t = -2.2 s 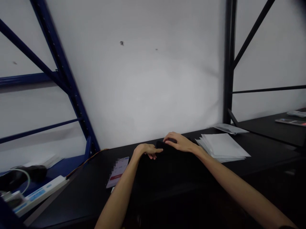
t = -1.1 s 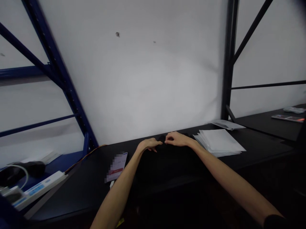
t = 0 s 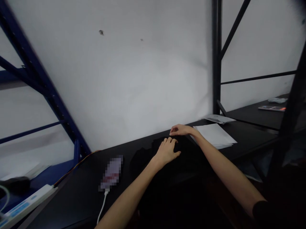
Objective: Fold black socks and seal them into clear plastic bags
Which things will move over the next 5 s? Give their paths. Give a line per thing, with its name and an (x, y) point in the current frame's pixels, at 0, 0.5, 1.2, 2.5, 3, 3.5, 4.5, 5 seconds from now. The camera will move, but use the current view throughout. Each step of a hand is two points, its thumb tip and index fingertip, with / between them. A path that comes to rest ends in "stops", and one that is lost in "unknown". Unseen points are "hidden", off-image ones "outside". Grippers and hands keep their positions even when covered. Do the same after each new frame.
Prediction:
black sock: (174, 140) (172, 136) (172, 136) (170, 141) (166, 143) (164, 127) (163, 141) (164, 139)
clear plastic bag: (215, 135) (212, 133) (170, 122) (159, 134) (157, 135) (159, 135) (151, 138) (153, 140)
left hand: (180, 152)/(178, 144) (171, 137)/(172, 135) (162, 131)/(162, 126) (152, 136)/(153, 135) (153, 137)/(154, 135) (156, 135)/(156, 134) (156, 134)/(158, 133) (158, 135)/(159, 135)
right hand: (170, 134)/(171, 134) (193, 129)/(198, 128) (181, 120)/(180, 116) (173, 155)/(159, 144) (172, 146)/(162, 142) (170, 129)/(161, 122) (169, 141)/(157, 136) (166, 143)/(160, 134)

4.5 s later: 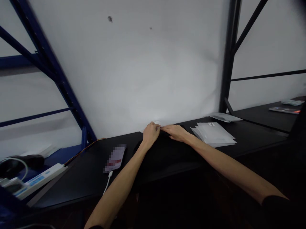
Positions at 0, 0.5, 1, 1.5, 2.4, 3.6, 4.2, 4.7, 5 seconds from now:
black sock: (165, 134) (167, 132) (167, 131) (166, 127) (165, 135) (166, 132) stops
clear plastic bag: (154, 128) (155, 131) (158, 131) (157, 133) (156, 132) (159, 130) (160, 132) (165, 129) (165, 129)
left hand: (159, 127)/(161, 126) (161, 128)/(161, 128) (161, 128)/(163, 128) (158, 126)/(161, 128) (159, 132)/(162, 130) (163, 128)/(164, 127) (162, 134)/(163, 129) stops
right hand: (171, 134)/(159, 129) (168, 137)/(163, 128) (175, 130)/(165, 126) (169, 128)/(165, 119) (172, 136)/(160, 132) (172, 133)/(165, 128) (170, 134)/(166, 125) (170, 134)/(170, 128) (171, 136)/(170, 127)

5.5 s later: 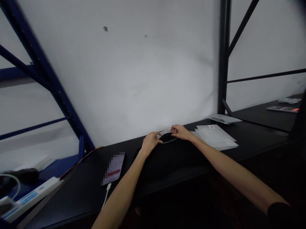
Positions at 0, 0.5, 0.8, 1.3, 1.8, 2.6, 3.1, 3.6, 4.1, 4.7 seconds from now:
black sock: (166, 137) (165, 136) (165, 136) (166, 136) (163, 136) (165, 132) (164, 127) (164, 129) (164, 131) (163, 131)
left hand: (161, 141)/(161, 135) (156, 137)/(160, 135) (153, 137)/(157, 137) (164, 139)/(166, 132) (168, 136)/(168, 135) (160, 131)/(161, 129) (151, 129)/(151, 127) (154, 132)/(154, 130) (155, 141)/(158, 138) (159, 141)/(156, 138)
right hand: (172, 134)/(171, 132) (171, 135)/(173, 131) (172, 134)/(174, 133) (175, 137)/(170, 134) (169, 135)/(169, 136) (171, 126)/(174, 125) (177, 117)/(181, 117) (174, 126)/(175, 122) (176, 132)/(173, 127) (172, 136)/(170, 135)

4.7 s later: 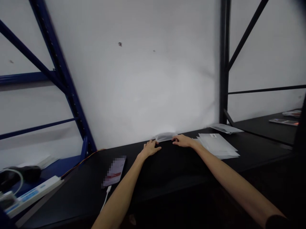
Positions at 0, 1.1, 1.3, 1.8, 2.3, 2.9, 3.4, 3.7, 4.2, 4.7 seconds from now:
black sock: hidden hidden hidden hidden hidden (174, 148) (169, 146) (168, 148) (167, 149) (159, 147)
left hand: (161, 147)/(158, 144) (161, 154)/(164, 149) (162, 158)/(166, 152) (163, 183)/(166, 171) (157, 153)/(159, 149) (147, 159)/(141, 158) (148, 154)/(144, 155) (148, 157)/(148, 149) (141, 162)/(149, 154) (149, 142)/(156, 141)
right hand: (174, 142)/(172, 141) (185, 147)/(186, 146) (184, 143)/(185, 144) (189, 170)/(187, 164) (181, 143)/(181, 142) (196, 146)/(193, 144) (191, 144)/(190, 141) (171, 140)/(169, 137) (162, 155)/(159, 154) (163, 154)/(160, 156)

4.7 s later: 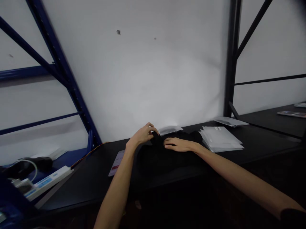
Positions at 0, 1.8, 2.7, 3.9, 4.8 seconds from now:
black sock: (162, 141) (165, 136) (179, 140) (170, 139) (172, 138)
clear plastic bag: (221, 137) (221, 137) (219, 132) (164, 128) (167, 126)
left hand: (152, 136)/(159, 135) (159, 137)/(154, 135) (183, 150)/(185, 141) (159, 132)/(160, 130) (159, 130)/(159, 129)
right hand: (165, 147)/(163, 149) (176, 135)/(176, 136) (198, 120)/(198, 120) (169, 137)/(167, 132) (180, 140)/(169, 135)

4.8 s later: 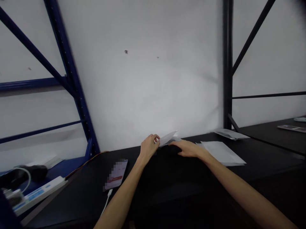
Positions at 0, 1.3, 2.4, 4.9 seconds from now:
black sock: (172, 150) (165, 141) (169, 151) hidden
clear plastic bag: (166, 138) (155, 146) (151, 151) (152, 149)
left hand: (159, 141)/(159, 140) (155, 142)/(157, 144) (165, 149)/(165, 147) (160, 153)/(161, 151)
right hand: (179, 152)/(169, 146) (175, 148)/(162, 144) (176, 149)/(165, 144) unknown

